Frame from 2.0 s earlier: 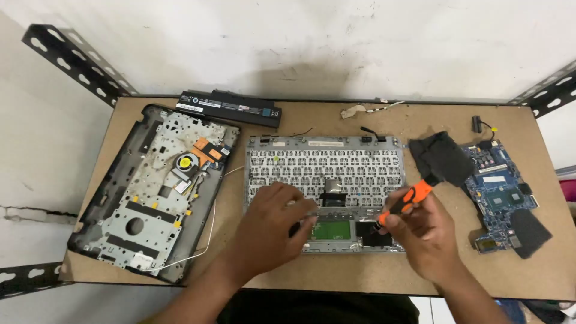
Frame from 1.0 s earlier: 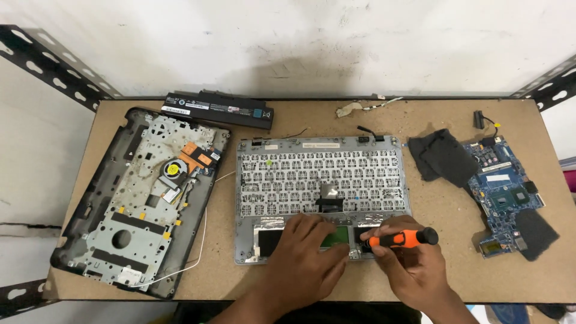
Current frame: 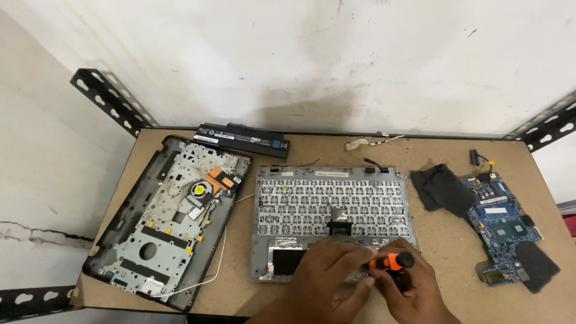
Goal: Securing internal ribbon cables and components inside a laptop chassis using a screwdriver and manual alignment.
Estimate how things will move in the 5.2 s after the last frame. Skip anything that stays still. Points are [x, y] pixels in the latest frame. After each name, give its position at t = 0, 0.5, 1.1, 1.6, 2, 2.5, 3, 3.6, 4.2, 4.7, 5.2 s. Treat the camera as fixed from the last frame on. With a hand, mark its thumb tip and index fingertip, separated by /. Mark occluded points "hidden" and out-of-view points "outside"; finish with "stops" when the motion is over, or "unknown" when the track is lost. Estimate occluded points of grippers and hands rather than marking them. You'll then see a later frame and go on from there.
orange and black screwdriver: [388, 263] hidden hidden hidden hidden hidden hidden [364, 271] [365, 268] stops
left hand: [371, 279]/[373, 256] [398, 271]/[417, 268] [398, 272]/[413, 266] [405, 278]/[417, 273] [405, 279]/[419, 268] [388, 266]/[411, 265] [391, 264]/[404, 256] [392, 265]/[404, 257] [389, 261]/[404, 256] [391, 267]/[399, 256] [391, 266]/[403, 260]
right hand: [375, 265]/[370, 261] [377, 265]/[371, 273] [376, 264]/[379, 275] [383, 284]/[398, 246] [382, 269]/[375, 261] [387, 272]/[408, 294] [384, 270]/[388, 279] [382, 265]/[390, 279] [394, 272]/[387, 278] [382, 264]/[388, 276] [380, 266]/[379, 271]

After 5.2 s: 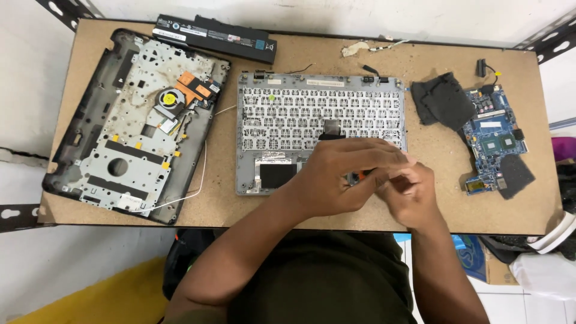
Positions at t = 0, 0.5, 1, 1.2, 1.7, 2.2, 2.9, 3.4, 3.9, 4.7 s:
orange and black screwdriver: [361, 176] [361, 173] [365, 176] [367, 177] [373, 172] [378, 167] [379, 164] [379, 166] [382, 161] [385, 163]
left hand: [396, 171]/[410, 164] [395, 174]/[408, 164] [396, 177]/[408, 165] [396, 168]/[412, 161] [399, 179]/[399, 147] [399, 226]/[380, 237] [338, 270]/[342, 259] [381, 268]/[380, 226] [384, 275]/[385, 230] [372, 174]/[373, 155]
right hand: [374, 177]/[373, 182] [361, 176]/[371, 167] [367, 212]/[384, 228] [388, 176]/[414, 180] [392, 180]/[409, 153] [372, 179]/[395, 163] [377, 171]/[401, 156] [376, 171]/[397, 155] [381, 167]/[403, 150] [381, 172]/[407, 156]

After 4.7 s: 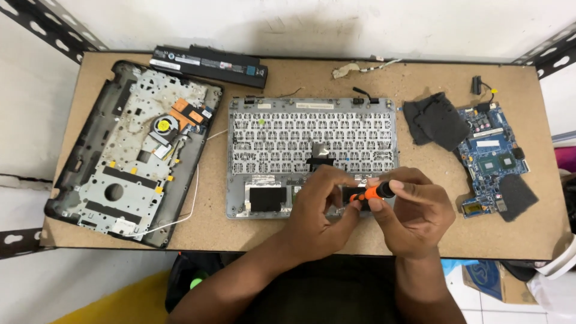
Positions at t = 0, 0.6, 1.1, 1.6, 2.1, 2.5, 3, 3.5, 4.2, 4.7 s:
orange and black screwdriver: [372, 193] [367, 192] [367, 194] [359, 198] [364, 190] [361, 191] [363, 194] [360, 194] stops
left hand: [359, 203]/[359, 185] [367, 201]/[369, 184] [364, 201]/[376, 181] [366, 206]/[364, 200] [360, 200]/[369, 178] [358, 199]/[363, 183] [364, 205]/[364, 190] [359, 205]/[363, 186] [351, 206]/[352, 195] [351, 202]/[356, 191]
right hand: [369, 201]/[393, 185] [366, 195]/[382, 190] [368, 197]/[383, 192] [361, 204]/[377, 191] [369, 197]/[380, 177] [369, 202]/[379, 179] [371, 204]/[378, 183] [369, 202]/[377, 186] [367, 196]/[374, 186] [369, 194]/[378, 184]

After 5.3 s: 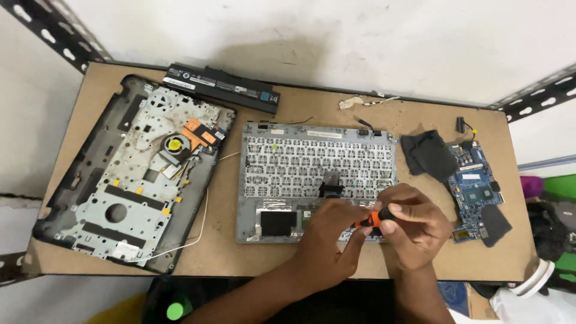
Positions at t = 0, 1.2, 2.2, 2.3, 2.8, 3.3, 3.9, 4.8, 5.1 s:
orange and black screwdriver: [373, 219] [388, 200] [376, 206] [377, 205] [385, 202] [395, 201] [392, 202] [388, 207] [389, 212]
left hand: [366, 230]/[373, 217] [392, 213]/[389, 218] [383, 214]/[383, 213] [383, 209]/[389, 211] [394, 216]/[386, 206] [389, 215]/[390, 211] [391, 220]/[381, 211] [388, 220]/[384, 206] [382, 223]/[391, 221]
right hand: [385, 219]/[392, 211] [390, 206]/[398, 204] [382, 212]/[394, 211] [381, 212]/[389, 210] [391, 213]/[389, 203] [413, 209]/[410, 196] [407, 205]/[401, 194] [397, 211]/[399, 198] [400, 226]/[406, 206]

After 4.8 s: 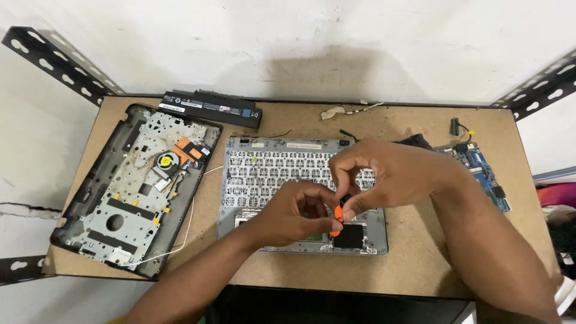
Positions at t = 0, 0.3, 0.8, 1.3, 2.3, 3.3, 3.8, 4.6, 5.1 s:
orange and black screwdriver: [339, 213] [342, 219] [341, 227] [341, 227] [346, 228] [346, 231] [348, 226] [369, 187] [371, 181]
left hand: [342, 227]/[344, 213] [338, 230]/[350, 228] [340, 236]/[349, 233] [337, 234]/[350, 233] [339, 237]/[346, 234] [344, 247]/[348, 231] [344, 245]/[348, 231] [341, 229]/[342, 223] [338, 221]/[341, 221]
right hand: [339, 217]/[346, 204] [343, 232]/[353, 212] [340, 239]/[348, 222] [341, 239]/[353, 221] [346, 242]/[351, 230] [346, 248]/[352, 235] [352, 234]/[357, 225] [384, 175]/[383, 165] [389, 162]/[389, 150]

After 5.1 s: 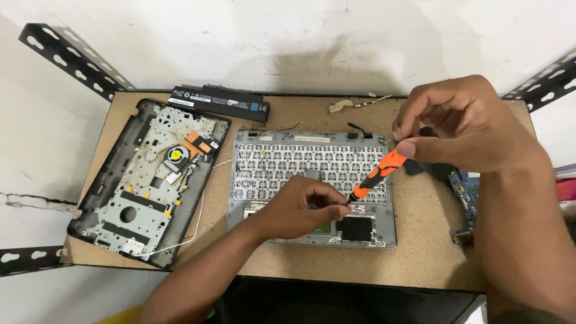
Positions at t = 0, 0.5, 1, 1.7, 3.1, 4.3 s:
orange and black screwdriver: [381, 171] [389, 170] [375, 177] [372, 178] [278, 221] [278, 213]
left hand: [347, 211]/[350, 212] [346, 209]/[351, 208] [346, 215]/[353, 211] [344, 200]/[357, 197] [284, 224]/[292, 205] [272, 224]/[286, 208]
right hand: [399, 151]/[400, 139] [403, 140]/[408, 132] [385, 150]/[387, 143] [379, 155]/[381, 151] [274, 218]/[274, 206] [269, 218]/[279, 215]

